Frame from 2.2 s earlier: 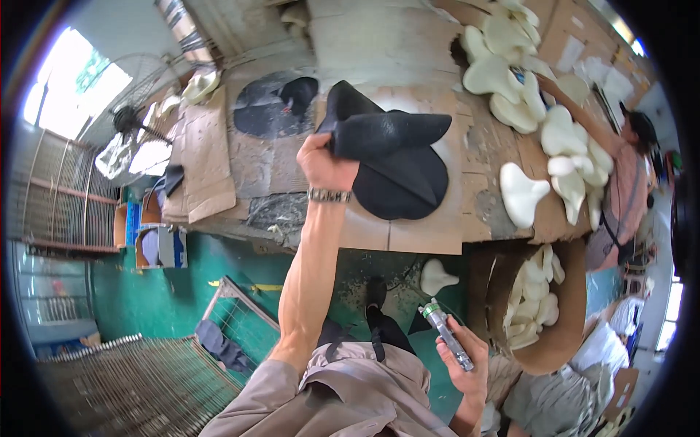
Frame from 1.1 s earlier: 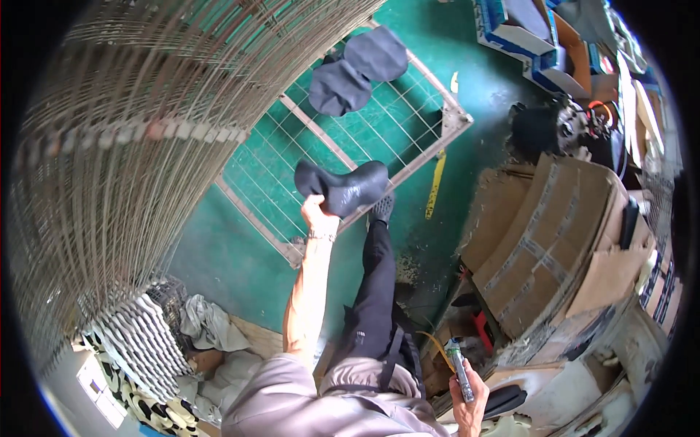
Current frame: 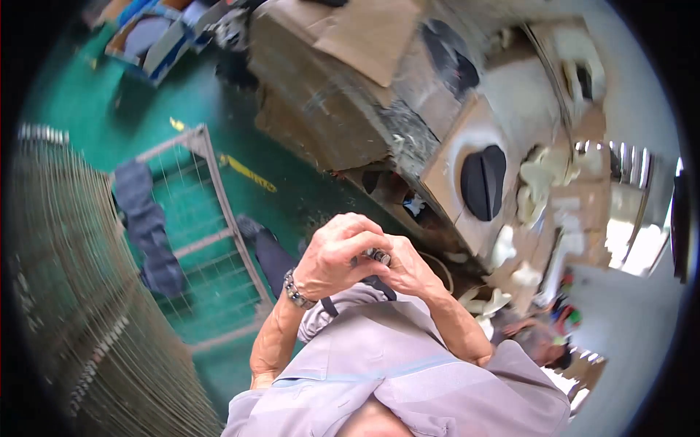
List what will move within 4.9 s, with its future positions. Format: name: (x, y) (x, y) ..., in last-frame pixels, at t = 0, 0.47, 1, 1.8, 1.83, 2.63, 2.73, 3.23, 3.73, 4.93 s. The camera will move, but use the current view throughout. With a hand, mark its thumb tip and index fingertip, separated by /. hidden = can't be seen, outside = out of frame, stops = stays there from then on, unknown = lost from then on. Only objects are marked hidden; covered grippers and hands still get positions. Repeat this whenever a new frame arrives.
metal spray gun: (377, 257) (490, 281) (519, 291) (537, 257) (538, 258) (516, 299) (519, 299) (500, 294) (497, 303) (534, 305)
left hand: (386, 272)/(383, 245) (501, 282)/(508, 277) (532, 284)/(544, 281) (533, 266)/(543, 258) (537, 268)/(550, 259) (522, 297)/(530, 293) (525, 298)/(533, 293) (521, 276)/(523, 273) (482, 175)/(489, 171) (391, 217)/(404, 209)
right hand: (366, 267)/(360, 247) (470, 278)/(476, 257) (514, 280)/(514, 275) (528, 260)/(522, 256) (525, 262)/(519, 260) (504, 294)/(510, 281) (507, 293)/(513, 284) (496, 302)/(502, 290) (495, 307)/(499, 298) (529, 310)/(537, 298)

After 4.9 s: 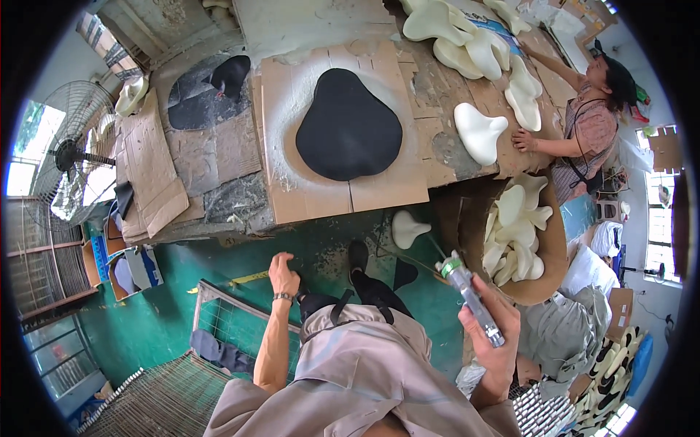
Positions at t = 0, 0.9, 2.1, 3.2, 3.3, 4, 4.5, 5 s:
metal spray gun: (470, 297) (485, 307) (486, 285) (482, 320) (487, 314) (469, 298) (421, 301) (284, 363)
black fabric saddle cover: (348, 128) (348, 128) (348, 128) (348, 128) (348, 128) (360, 94) (225, 202) (230, 355)
left hand: (289, 272)/(291, 256) (285, 288)/(288, 278) (292, 286)/(296, 279) (313, 165)/(306, 155) (314, 165)/(306, 154) (332, 96)/(332, 94) (205, 233)/(200, 208) (243, 371)/(239, 367)
right hand: (462, 314)/(476, 277) (482, 317)/(493, 284) (477, 298)/(492, 262) (479, 327)/(491, 294) (483, 327)/(495, 295) (464, 313)/(474, 282) (416, 315)/(410, 287) (285, 373)/(276, 348)

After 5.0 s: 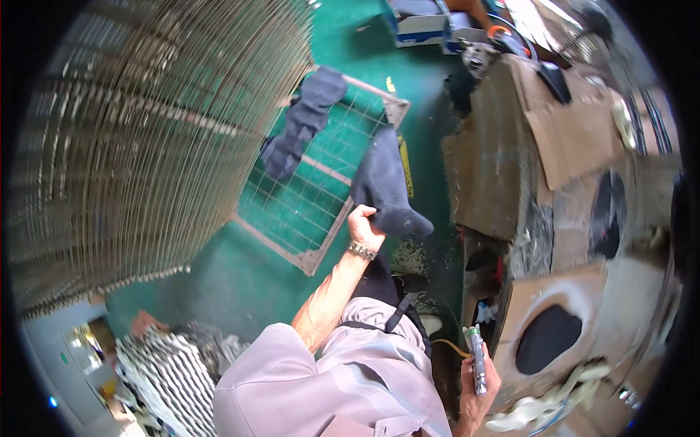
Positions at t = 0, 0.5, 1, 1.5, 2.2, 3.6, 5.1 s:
metal spray gun: (477, 358) (396, 228) (390, 195) (391, 185) (368, 192) (509, 386) (493, 430)
black fabric saddle cover: (385, 184) (308, 203) (289, 218) (282, 231) (247, 238) hidden hidden
left hand: (372, 208)/(378, 203) (292, 211)/(290, 205) (281, 231)/(278, 226) (271, 235)/(269, 235) (302, 219)/(304, 223) (447, 169)/(448, 170) (436, 230)/(437, 228)
right hand: (467, 361)/(484, 344) (393, 240)/(398, 215) (387, 208)/(387, 188) (389, 196)/(390, 184) (368, 194)/(371, 189) (503, 384)/(516, 387) (484, 431)/(500, 431)

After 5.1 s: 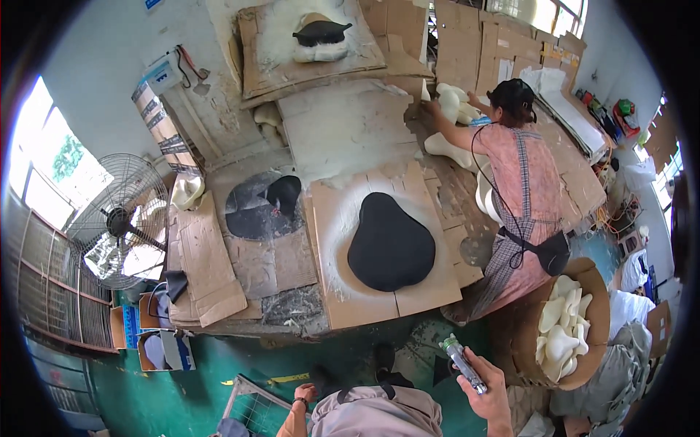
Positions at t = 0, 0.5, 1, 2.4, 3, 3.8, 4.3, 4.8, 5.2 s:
metal spray gun: (463, 364) (467, 351) (472, 361) (455, 363) (469, 375) (473, 327) (483, 351) (485, 369) (466, 384)
left hand: (315, 387)/(315, 383) (313, 381)/(313, 378) (319, 384)/(319, 381) (314, 384)/(315, 381) (314, 380)/(315, 376) (317, 379)/(317, 376) (317, 383)/(318, 380) (322, 375)/(324, 372) (329, 365)/(330, 360)
right hand: (460, 380)/(467, 349) (461, 363)/(470, 333) (464, 372)/(475, 345) (448, 371)/(457, 346) (461, 386)/(471, 361) (465, 337)/(474, 313) (470, 362)/(480, 337) (475, 376)/(486, 350) (462, 392)/(472, 368)

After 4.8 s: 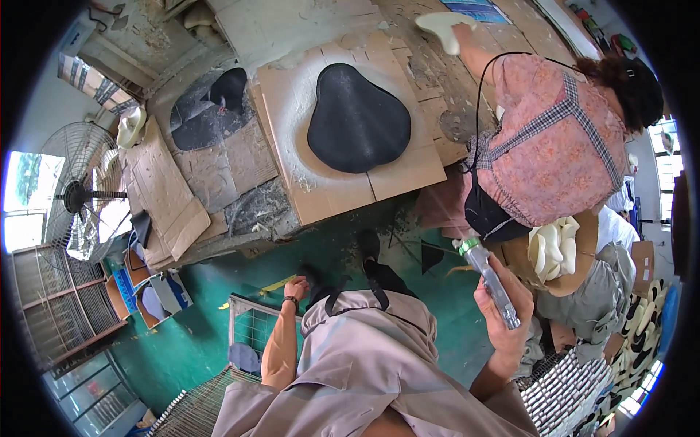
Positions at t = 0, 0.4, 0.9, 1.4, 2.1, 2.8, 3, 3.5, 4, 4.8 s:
metal spray gun: (489, 282) (464, 297) (485, 306) (458, 287) (322, 305) (211, 377) (205, 376) (199, 345) (216, 334) (278, 346)
black fabric saddle cover: (358, 121) (358, 121) (358, 121) (352, 108) (177, 303) (251, 397) (258, 395) (276, 391) (299, 389) (327, 388)
left hand: (304, 281)/(306, 276) (309, 269)/(309, 263) (321, 156)/(314, 148) (331, 107)/(327, 110) (181, 307)/(171, 285) (265, 397)/(263, 392) (268, 397)/(266, 394) (289, 392)/(289, 392) (312, 388)/(314, 387) (335, 383)/(336, 382)
right hand: (477, 291)/(490, 256) (460, 307)/(470, 277) (472, 315)/(488, 283) (453, 298)/(461, 265) (326, 323)/(310, 293) (219, 383)/(207, 373) (211, 380)/(202, 373) (204, 345)/(201, 346) (220, 335)/(216, 334) (275, 341)/(273, 349)

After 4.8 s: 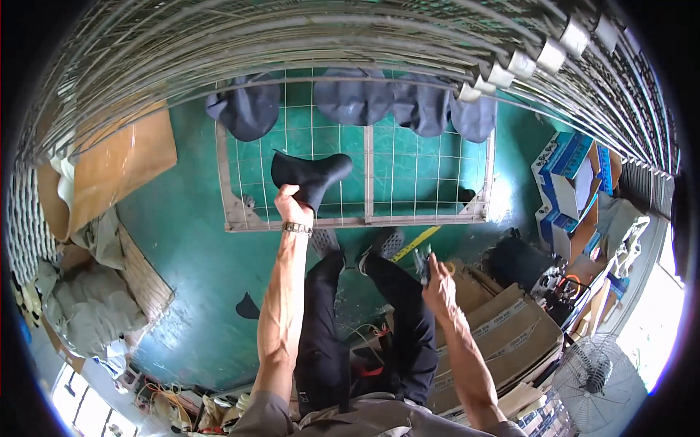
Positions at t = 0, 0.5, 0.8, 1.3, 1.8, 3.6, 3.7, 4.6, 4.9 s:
metal spray gun: (424, 265) (410, 195) (421, 180) (402, 174) (400, 189) (400, 187) (399, 187) (389, 190) (391, 190)
black fabric saddle cover: (352, 98) (352, 98) (352, 98) (359, 94) (369, 103) stops
black fabric saddle cover: (310, 175) (290, 133) (311, 140) (331, 163) (331, 163) (323, 169) (321, 170) (321, 126) (327, 123)
left hand: (295, 185)/(294, 184) (272, 138)/(273, 126) (270, 165)/(273, 161) (373, 121)/(375, 111) (423, 125)/(423, 118) (306, 137)/(305, 120) (302, 142)/(302, 123) (289, 83)/(282, 60) (292, 119)/(289, 105)
right hand: (429, 283)/(434, 254) (419, 207)/(418, 185) (428, 190)/(427, 172) (411, 185)/(410, 170) (408, 196)/(411, 185) (412, 195)/(409, 181) (411, 195)/(406, 181) (402, 196)/(400, 185) (404, 197)/(401, 186)

